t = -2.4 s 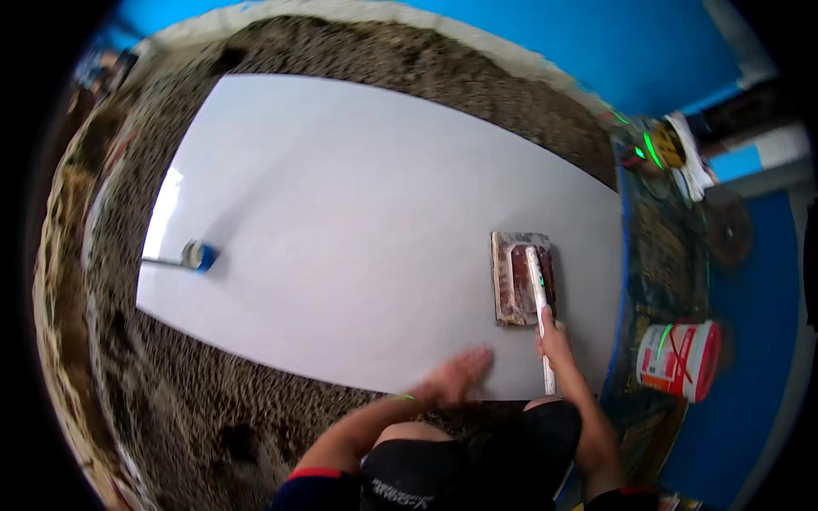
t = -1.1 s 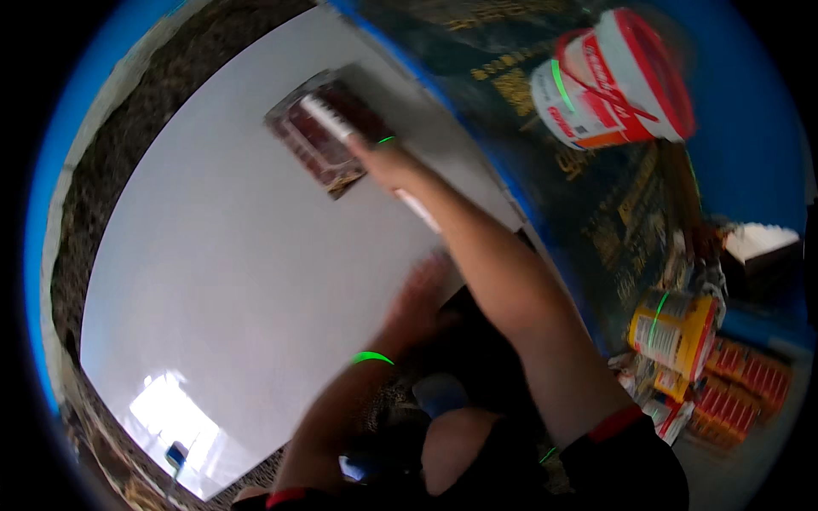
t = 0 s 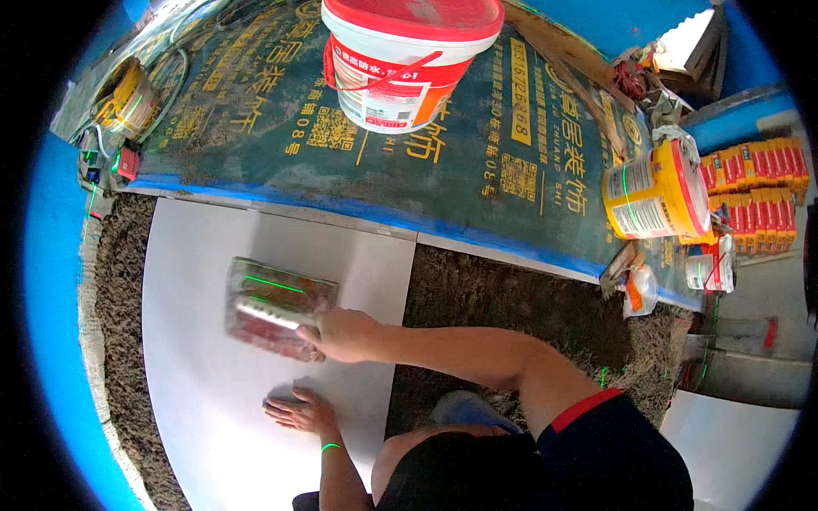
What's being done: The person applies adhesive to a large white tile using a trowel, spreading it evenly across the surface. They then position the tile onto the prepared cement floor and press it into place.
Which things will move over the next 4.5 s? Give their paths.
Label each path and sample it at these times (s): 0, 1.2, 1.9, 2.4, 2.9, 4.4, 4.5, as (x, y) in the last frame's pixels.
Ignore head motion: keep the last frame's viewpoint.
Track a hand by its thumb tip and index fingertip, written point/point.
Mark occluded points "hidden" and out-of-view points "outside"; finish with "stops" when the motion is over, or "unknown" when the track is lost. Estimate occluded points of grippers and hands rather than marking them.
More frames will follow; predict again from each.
rubber tile beater with white handle: (281, 310) (336, 327) (140, 353) (238, 311) (293, 363) outside outside
left hand: (292, 390)/(266, 400) (288, 386)/(258, 397) (276, 387)/(252, 407) (271, 377)/(248, 397) outside outside outside
right hand: (304, 335)/(333, 347) (387, 360)/(405, 357) (205, 382)/(230, 359) (266, 316)/(297, 313) (319, 352)/(345, 330) outside outside

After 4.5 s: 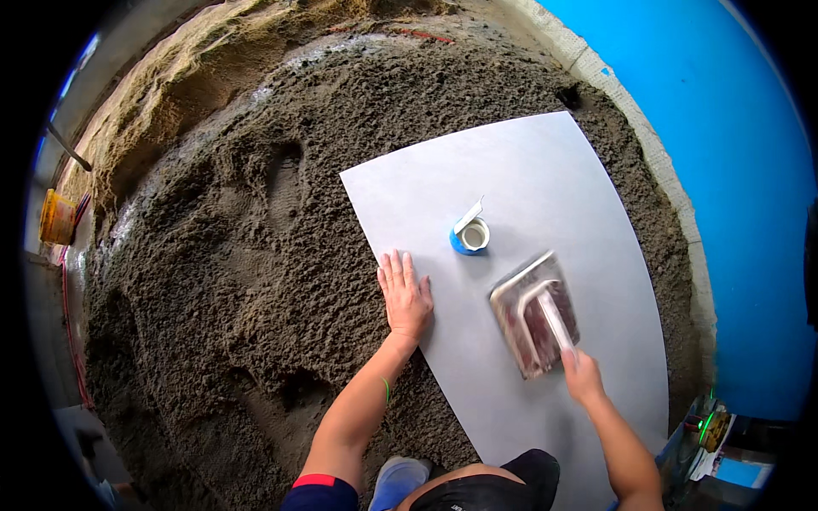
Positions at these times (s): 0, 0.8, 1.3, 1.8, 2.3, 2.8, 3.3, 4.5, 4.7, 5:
rubber tile beater with white handle: (536, 314) (560, 320) (560, 319) (556, 314) (516, 257) (473, 190) (486, 120) (555, 263) (460, 217) (558, 261)
blue cylindrical height gauge with metal ruler: (469, 235) (469, 235) (443, 227) (392, 219) stops
left hand: (422, 279)/(403, 256) (405, 272)/(383, 250) (445, 233)/(408, 213) (403, 243)/(352, 218) (401, 250)/(363, 223) (391, 250)/(352, 220) (391, 250)/(348, 221) (397, 240)/(372, 215) (384, 245)/(360, 222) (405, 252)/(381, 226)
right hand: (565, 353)/(570, 362) (570, 344)/(560, 368) (571, 340)/(564, 360) (573, 334)/(569, 347) (558, 286)/(558, 287) (548, 243)/(555, 241) (548, 178)/(561, 195) (576, 281)/(582, 307) (546, 269)/(561, 288) (574, 289)/(581, 308)

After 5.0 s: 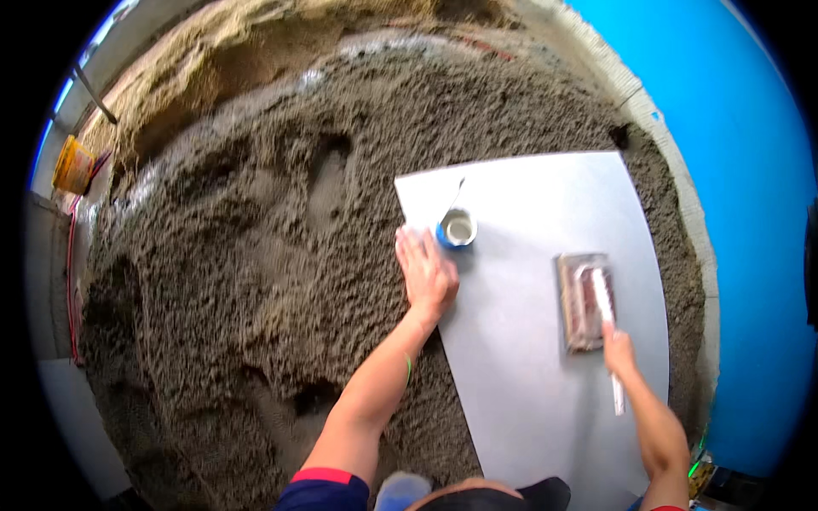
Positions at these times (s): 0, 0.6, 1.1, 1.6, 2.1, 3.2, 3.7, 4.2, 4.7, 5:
rubber tile beater with white handle: (585, 303) (592, 306) (583, 456) (577, 465) (566, 494) outside outside (595, 506) (584, 497) (649, 500)
left hand: (440, 273)/(419, 242) (425, 264)/(404, 232) (392, 270)/(371, 251) (484, 304)/(482, 282) (545, 356)/(554, 341) (514, 500)/(539, 482) (513, 510)/(537, 493) outside/(554, 499) (503, 475)/(506, 454) (483, 470)/(490, 449)
right hand: (597, 333)/(600, 351) (609, 325)/(603, 347) (579, 473)/(559, 479) (569, 469)/(539, 485) (550, 507)/(525, 506) outside outside outside (573, 508)/(561, 506) outside

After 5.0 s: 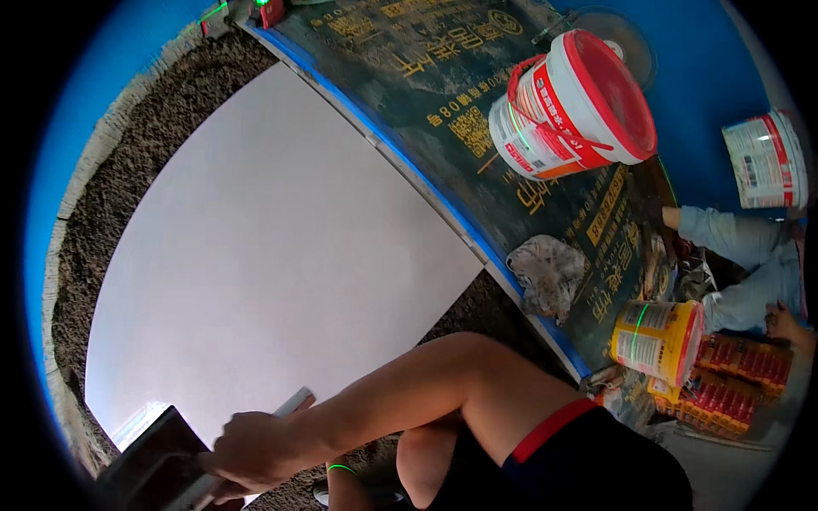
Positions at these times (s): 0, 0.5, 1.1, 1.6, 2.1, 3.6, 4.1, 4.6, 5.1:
rubber tile beater with white handle: (156, 465) (235, 363) (365, 339) (379, 297) (380, 299) (371, 302) (291, 252) (249, 230) (190, 468)
left hand: (300, 421)/(275, 432) (288, 424)/(261, 435) (278, 420)/(256, 435) (277, 417)/(255, 432) (278, 413)/(257, 430) unknown
right hand: (232, 482)/(238, 457) (318, 385)/(341, 363) (427, 367)/(436, 351) (430, 358)/(431, 347) (425, 365)/(430, 356) (412, 351)/(419, 345) (350, 292)/(369, 286) (273, 236)/(307, 247) (210, 469)/(219, 442)

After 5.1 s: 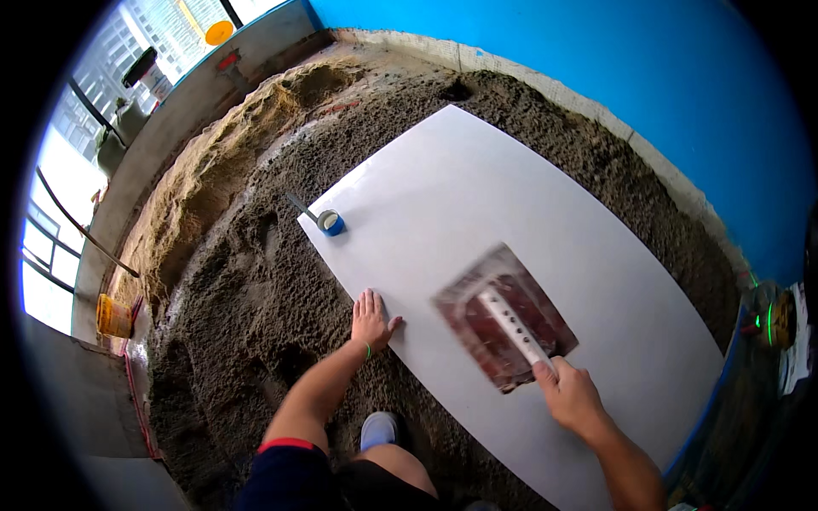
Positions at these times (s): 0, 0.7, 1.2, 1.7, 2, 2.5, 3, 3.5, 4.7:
rubber tile beater with white handle: (506, 318) (389, 161) (517, 209) (482, 236) (320, 156) (395, 134) (474, 184) (460, 282) (432, 192)
left hand: (394, 321)/(373, 295) (407, 306)/(376, 286) (414, 308)/(383, 289) (381, 264)/(354, 252) (373, 278)/(349, 267) (373, 281)/(346, 264) (379, 274)/(351, 261) (370, 274)/(343, 269) (379, 275)/(356, 264)
right hand: (539, 369)/(553, 381) (447, 178)/(475, 202) (529, 211)/(536, 242) (492, 247)/(503, 269) (372, 180)/(398, 185) (418, 143)/(441, 166) (488, 188)/(500, 216) (475, 296)/(492, 318) (441, 190)/(463, 208)

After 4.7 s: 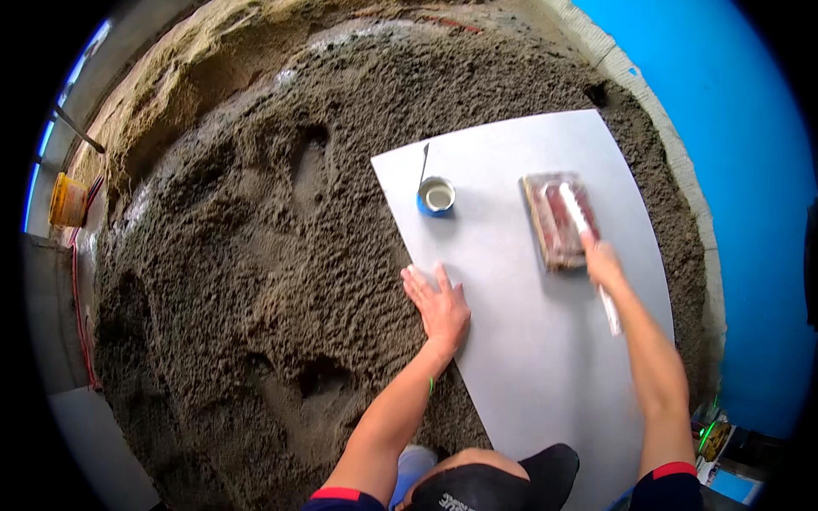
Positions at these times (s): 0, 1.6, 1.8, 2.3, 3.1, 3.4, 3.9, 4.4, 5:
rubber tile beater with white handle: (561, 221) (608, 268) (590, 309) (603, 360) (562, 496) outside (607, 467) (618, 474) (623, 430)
left hand: (458, 287)/(435, 264) (448, 283)/(426, 261) (435, 271)/(416, 251) (403, 252)/(381, 235) (499, 378)/(504, 356) (512, 390)/(521, 375) (510, 361)/(519, 331) (519, 407)/(508, 384) (523, 421)/(520, 397)
right hand: (580, 233)/(583, 258) (623, 285)/(614, 309) (599, 329)/(586, 341) (599, 395)/(594, 401) outside outside (598, 469)/(585, 464) (600, 499)/(581, 498) (613, 449)/(591, 460)

